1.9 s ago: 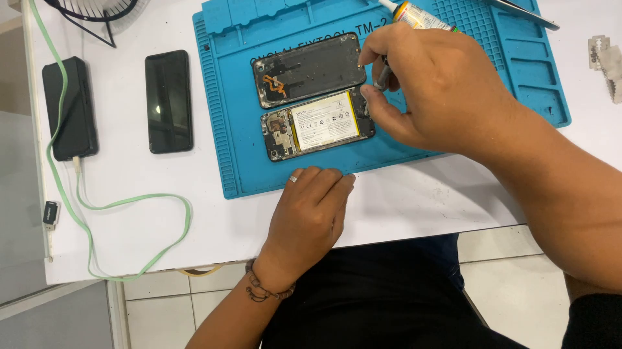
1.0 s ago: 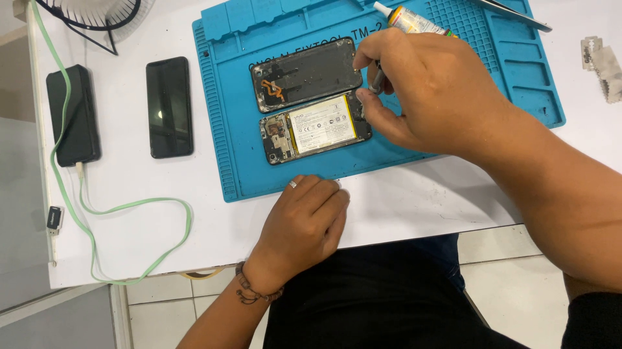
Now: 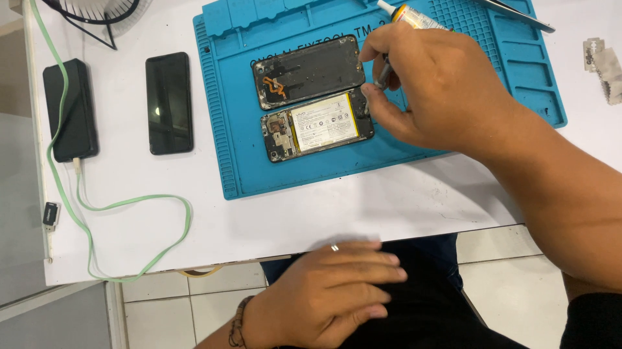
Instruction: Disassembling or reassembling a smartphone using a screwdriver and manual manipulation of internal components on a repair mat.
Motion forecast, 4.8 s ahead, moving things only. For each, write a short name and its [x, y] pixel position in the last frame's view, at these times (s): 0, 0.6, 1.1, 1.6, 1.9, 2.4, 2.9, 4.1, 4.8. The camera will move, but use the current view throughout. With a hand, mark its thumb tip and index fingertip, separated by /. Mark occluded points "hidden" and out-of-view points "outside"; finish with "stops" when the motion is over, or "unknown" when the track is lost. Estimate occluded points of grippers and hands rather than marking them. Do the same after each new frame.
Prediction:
gray precision screwdriver: [385, 75] [398, 58] [402, 61] [405, 52] [405, 53] [406, 53] [420, 39] [375, 72] [367, 77]
opened phone body with exposed battery: [317, 125] [316, 122] [316, 123] [319, 123] [319, 126] [322, 128] [321, 127] [363, 127] [360, 130]
thin silver metal bracket: [289, 133] hidden hidden [291, 133] [291, 138] [293, 142] [295, 135] [340, 136] [340, 136]
left hand: [387, 310]/[389, 299] [324, 140]/[302, 119] [307, 155]/[289, 114] [304, 163]/[284, 111] [307, 165]/[286, 102] [310, 169]/[290, 119] [307, 156]/[301, 105] [352, 167]/[341, 93] [345, 166]/[332, 87]
right hand: [371, 81]/[370, 57] [387, 59]/[398, 25] [391, 55]/[409, 25] [399, 48]/[415, 11] [400, 49]/[418, 10] [399, 48]/[417, 10] [415, 32]/outside [364, 77]/[381, 42] [357, 78]/[368, 42]

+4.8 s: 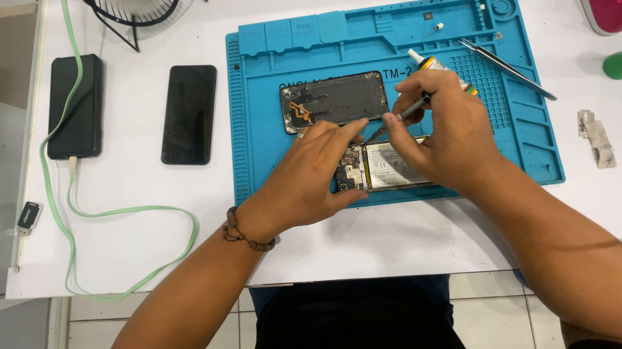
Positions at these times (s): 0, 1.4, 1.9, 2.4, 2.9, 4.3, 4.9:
gray precision screwdriver: [400, 117] [389, 115] [387, 119] [387, 120] [391, 118] [395, 141] [388, 150]
left hand: [366, 198]/[367, 123] [361, 201]/[354, 151] [361, 201]/[355, 150] [361, 200]/[356, 149] [363, 197]/[356, 144] [319, 123]/[320, 123] [358, 182]/[355, 149]
right hand: [389, 117]/[408, 87] [365, 128]/[393, 91] [379, 139]/[380, 106] [382, 136]/[381, 108] [372, 133]/[388, 98] [384, 152]/[394, 119] [377, 161]/[386, 130]

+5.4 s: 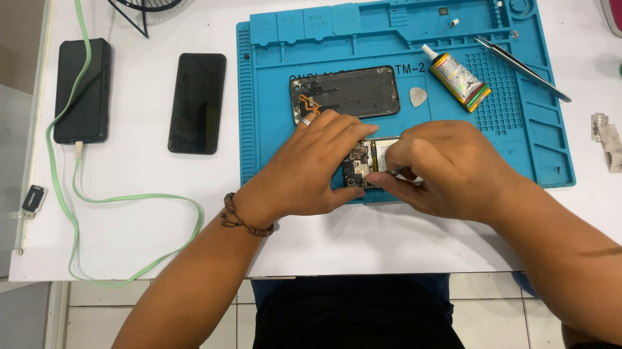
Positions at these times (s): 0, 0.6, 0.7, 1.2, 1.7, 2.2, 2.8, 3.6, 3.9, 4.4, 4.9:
gray precision screwdriver: [391, 174] [397, 164] [393, 170] [396, 168] [401, 177] [397, 174] [394, 170] [407, 155] [429, 131] [431, 106] [412, 113]
opened phone body with exposed battery: [383, 158] [386, 160] [376, 162] [384, 162] [370, 168] [372, 168] [393, 163] stops
left hand: [365, 196]/[375, 132] [366, 195]/[375, 156] [366, 194]/[376, 160] [367, 196]/[374, 163] [367, 198]/[374, 162] [366, 196]/[374, 160] [366, 196]/[376, 159] [367, 196]/[374, 161] [368, 158]/[359, 160] [319, 109]/[323, 103] [369, 174]/[365, 129]
right hand: [369, 178]/[395, 165] [374, 174]/[402, 156] [375, 174]/[390, 167] [372, 175]/[399, 161] [397, 182]/[381, 184] [384, 182]/[388, 171] [402, 178]/[388, 165] [382, 164]/[407, 144] [405, 138]/[450, 114] [417, 106]/[449, 80] [398, 117]/[421, 96]

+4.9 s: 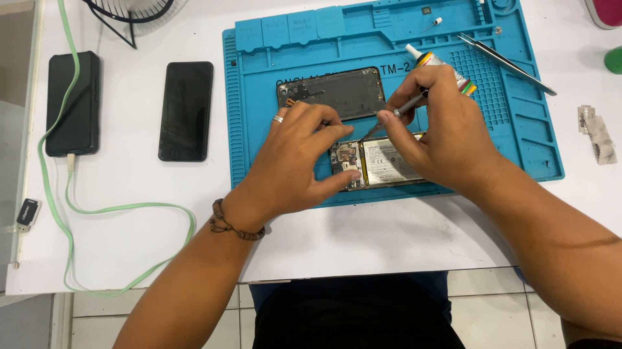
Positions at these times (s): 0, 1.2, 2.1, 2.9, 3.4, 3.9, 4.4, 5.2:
gray precision screwdriver: [398, 112] [398, 112] [395, 123] [396, 122] [397, 119] [421, 99] [424, 99] [417, 102]
left hand: [358, 174]/[352, 130] [364, 193]/[354, 142] [363, 192]/[354, 141] [366, 189]/[350, 148] [367, 188]/[352, 149] [370, 185]/[352, 166] [368, 180]/[354, 180] [369, 183]/[362, 188]
right hand: [384, 117]/[406, 95] [386, 116]/[408, 91] [384, 125]/[398, 101] [383, 125]/[398, 103] [385, 121]/[402, 99] [409, 92]/[440, 69] [409, 93]/[441, 70] [406, 98]/[432, 74]

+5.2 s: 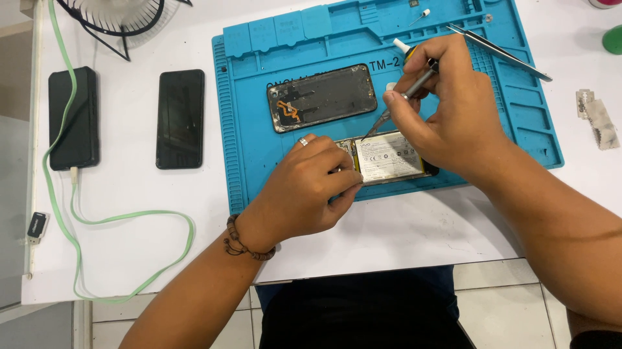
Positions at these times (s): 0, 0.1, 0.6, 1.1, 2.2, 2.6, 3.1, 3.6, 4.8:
gray precision screwdriver: [402, 98] [403, 98] [395, 99] [388, 101] [308, 117] [356, 76] [383, 122] [381, 125] [371, 126]
opened phone body with exposed battery: [383, 160] [383, 160] [381, 160] [380, 160] [376, 179] [376, 167] [371, 162] stops
thin silver metal bracket: hidden hidden hidden hidden hidden [358, 144] [324, 102] [326, 101] [297, 96]
left hand: [360, 182]/[352, 187] [358, 178]/[350, 187] [357, 181]/[354, 183] [361, 182]/[360, 181] [359, 182]/[362, 181] [360, 174]/[363, 174] [312, 128]/[320, 128] [315, 129]/[321, 129] [331, 176]/[335, 134]
right hand: [391, 94]/[415, 69] [390, 95]/[413, 68] [383, 100]/[405, 73] [375, 102]/[397, 80] [321, 130]/[310, 113] [354, 90]/[350, 76] [357, 108]/[352, 106] [354, 109]/[354, 111] [363, 121]/[383, 97]

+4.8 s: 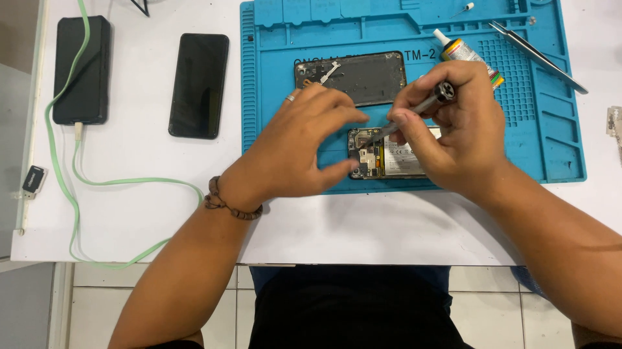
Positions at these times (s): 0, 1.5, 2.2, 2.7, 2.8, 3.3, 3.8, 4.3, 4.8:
gray precision screwdriver: [408, 117] [392, 156] [378, 172] [382, 167] [383, 162] stops
opened phone body with exposed battery: [398, 154] [390, 161] [389, 168] [395, 164] stops
left hand: [357, 164]/[366, 121] [353, 188]/[369, 126] [348, 184]/[369, 126] [346, 172]/[367, 126] stops
right hand: [399, 112]/[427, 88] [375, 161]/[383, 146] [384, 174]/[363, 170] [392, 168]/[380, 157] [375, 177]/[377, 148] [376, 177]/[375, 154] [383, 172]/[378, 148] [387, 175]/[378, 155] [369, 182]/[382, 153]

